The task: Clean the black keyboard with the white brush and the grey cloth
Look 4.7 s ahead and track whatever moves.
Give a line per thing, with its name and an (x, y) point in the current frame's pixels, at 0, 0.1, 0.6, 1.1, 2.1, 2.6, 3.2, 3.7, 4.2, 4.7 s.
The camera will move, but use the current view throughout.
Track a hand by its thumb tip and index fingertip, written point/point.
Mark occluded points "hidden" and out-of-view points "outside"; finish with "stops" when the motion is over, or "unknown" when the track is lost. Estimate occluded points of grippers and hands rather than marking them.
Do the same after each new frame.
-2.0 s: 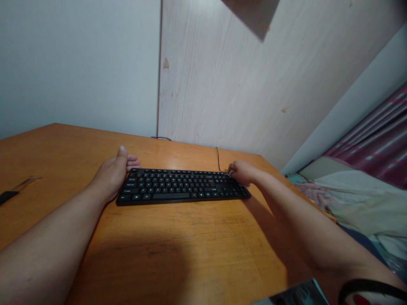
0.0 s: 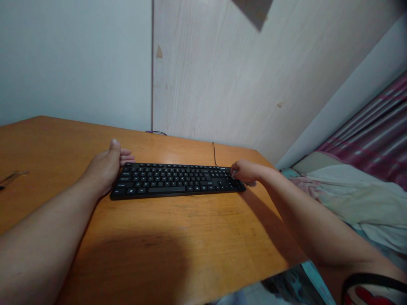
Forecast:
light grey cloth: (234, 174) (235, 175) (241, 183) (237, 169) (245, 183) (252, 190) (234, 188) (224, 181) (215, 179) (191, 169)
left hand: (116, 141)/(132, 156) (115, 141)/(132, 156) (116, 141)/(133, 156) (116, 140)/(133, 156) (116, 141)/(133, 156) (116, 141)/(132, 156) (117, 141)/(133, 156) (116, 142)/(132, 156) (117, 142)/(133, 156) (131, 147)/(134, 154)
right hand: (238, 179)/(234, 180) (239, 180)/(235, 182) (244, 188)/(240, 190) (239, 173)/(235, 172) (247, 187)/(243, 188) (245, 190)/(242, 187) (225, 185)/(227, 182) (216, 176)/(218, 175) (209, 174)/(208, 174) (180, 157)/(184, 157)

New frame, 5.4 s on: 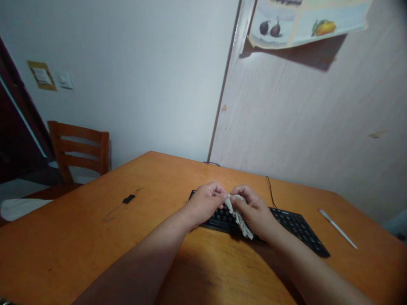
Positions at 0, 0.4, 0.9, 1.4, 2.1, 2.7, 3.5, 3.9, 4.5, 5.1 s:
light grey cloth: (238, 215) (232, 205) (238, 216) (240, 216) (239, 219) (238, 215) (264, 210) (270, 217) (265, 216) (256, 217)
left hand: (229, 196)/(225, 198) (224, 194)/(220, 192) (227, 197)/(225, 195) (212, 184)/(210, 190) (215, 187)/(216, 192) (229, 197)/(223, 200) (195, 175)/(195, 183) (193, 174)/(197, 185) stops
right hand: (232, 197)/(233, 197) (227, 206)/(227, 198) (231, 199)/(231, 201) (233, 196)/(235, 198) (231, 200)/(231, 201) (227, 204)/(229, 198) (250, 190)/(255, 196) (257, 200)/(259, 203) (251, 198)/(254, 202) (242, 203)/(243, 203)

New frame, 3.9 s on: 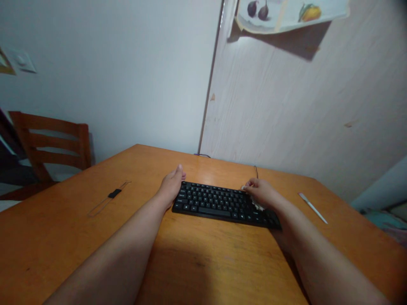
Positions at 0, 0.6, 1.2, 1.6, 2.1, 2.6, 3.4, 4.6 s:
light grey cloth: (256, 202) (252, 202) (244, 203) (245, 205) (247, 204) (247, 204) (248, 206) (241, 202)
right hand: (244, 188)/(247, 191) (239, 186)/(241, 190) (231, 192)/(231, 192) (231, 193)/(232, 194) (232, 193)/(231, 193) (233, 192)/(232, 193) (234, 193)/(231, 194) (227, 192)/(228, 192)

